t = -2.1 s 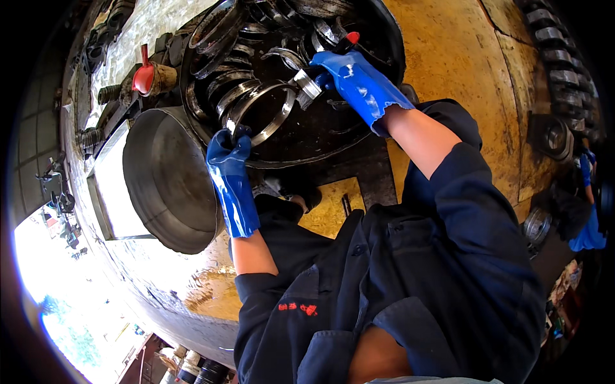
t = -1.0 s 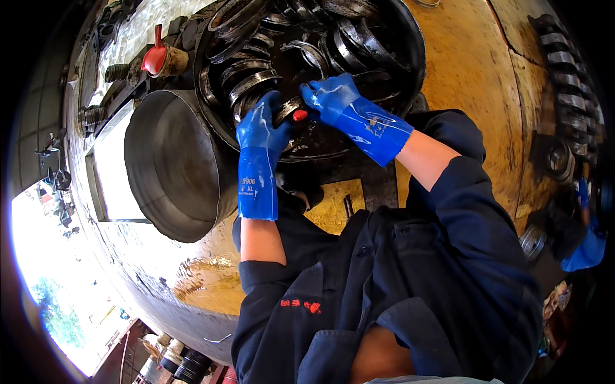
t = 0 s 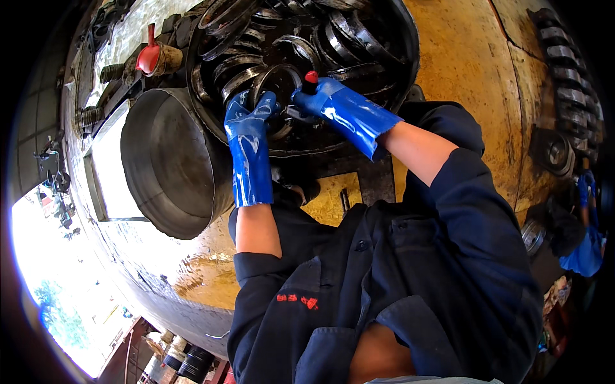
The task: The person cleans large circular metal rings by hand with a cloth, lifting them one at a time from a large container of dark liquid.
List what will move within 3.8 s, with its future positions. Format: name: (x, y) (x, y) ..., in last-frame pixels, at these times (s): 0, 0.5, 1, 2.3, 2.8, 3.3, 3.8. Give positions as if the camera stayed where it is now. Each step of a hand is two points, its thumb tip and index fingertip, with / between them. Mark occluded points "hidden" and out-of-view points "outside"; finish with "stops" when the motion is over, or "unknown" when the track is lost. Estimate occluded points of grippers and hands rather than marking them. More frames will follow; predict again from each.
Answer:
shiny metal ring: (277, 100) (277, 97) (280, 103) (278, 98) (276, 93) (274, 99) (260, 96)
brush with red-tipped black handle: (304, 96) (303, 95) (300, 92) (294, 106) (296, 102) (292, 99) (304, 96)
left hand: (272, 95)/(262, 93) (271, 94)/(261, 92) (280, 97)/(272, 95) (273, 98)/(264, 96) (268, 96)/(260, 91) (268, 97)/(259, 95) (255, 97)/(249, 94)
right hand: (295, 99)/(300, 101) (299, 101)/(295, 86) (297, 96)/(301, 88) (298, 109)/(294, 99) (295, 111)/(292, 104) (293, 90)/(282, 76) (300, 108)/(299, 103)

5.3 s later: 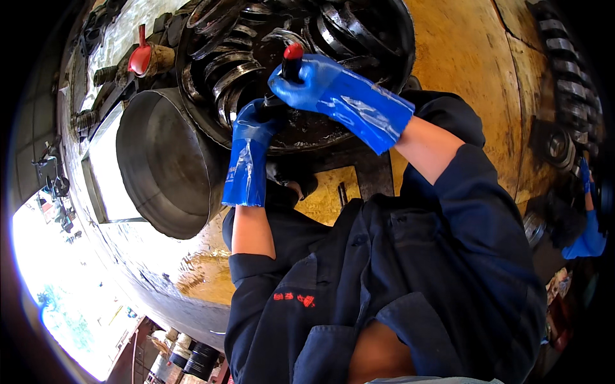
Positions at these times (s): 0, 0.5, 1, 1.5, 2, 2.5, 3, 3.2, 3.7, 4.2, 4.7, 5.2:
shiny metal ring: (272, 104) (283, 119) (292, 102) (281, 99) (283, 98) (275, 98) (260, 100) (269, 99) (289, 90) (284, 94) (266, 88) (268, 86)
brush with red-tipped black handle: (288, 75) (314, 56) (315, 85) (296, 99) (299, 130) (314, 56) (306, 59) (295, 114) (326, 52) (308, 76) (312, 43) (294, 66)
left hand: (285, 113)/(278, 103) (288, 131)/(284, 115) (288, 96)/(283, 79) (287, 96)/(290, 98) (259, 92)/(286, 94) (237, 105)/(272, 107) (236, 95)/(271, 95) (245, 94)/(274, 95) (268, 90)/(281, 95) (292, 106)/(277, 99) (260, 96)/(247, 91) (268, 101)/(264, 93)
right hand: (278, 84)/(291, 85) (307, 60)/(319, 67) (303, 100)/(310, 104) (300, 102)/(305, 100) (296, 132)/(288, 126) (302, 60)/(310, 68) (297, 75)/(298, 76) (285, 117)/(276, 114) (308, 55)/(318, 65) (298, 80)/(305, 82) (308, 53)/(309, 51) (293, 78)/(286, 62)

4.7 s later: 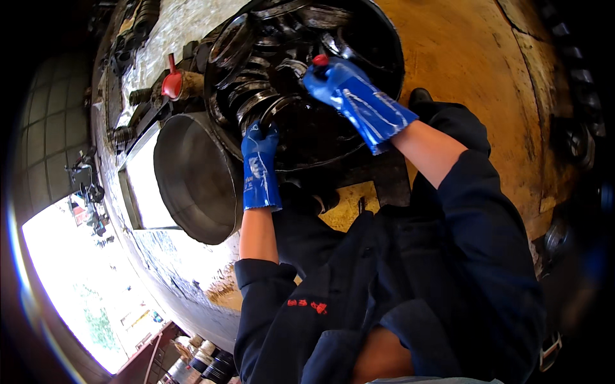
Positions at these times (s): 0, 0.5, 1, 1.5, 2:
shiny metal ring: (281, 115) (282, 114) (256, 119) (274, 122) (277, 117)
brush with red-tipped black handle: (311, 73) (295, 97) (314, 105) (289, 85) (316, 72)
left hand: (275, 123)/(265, 118) (283, 126)/(279, 120) (250, 146)/(242, 135) (279, 129)/(273, 124) (266, 130)/(262, 132)
right hand: (309, 82)/(311, 80) (295, 107)/(288, 94) (307, 115)/(314, 113) (285, 99)/(289, 97) (308, 67)/(306, 78)

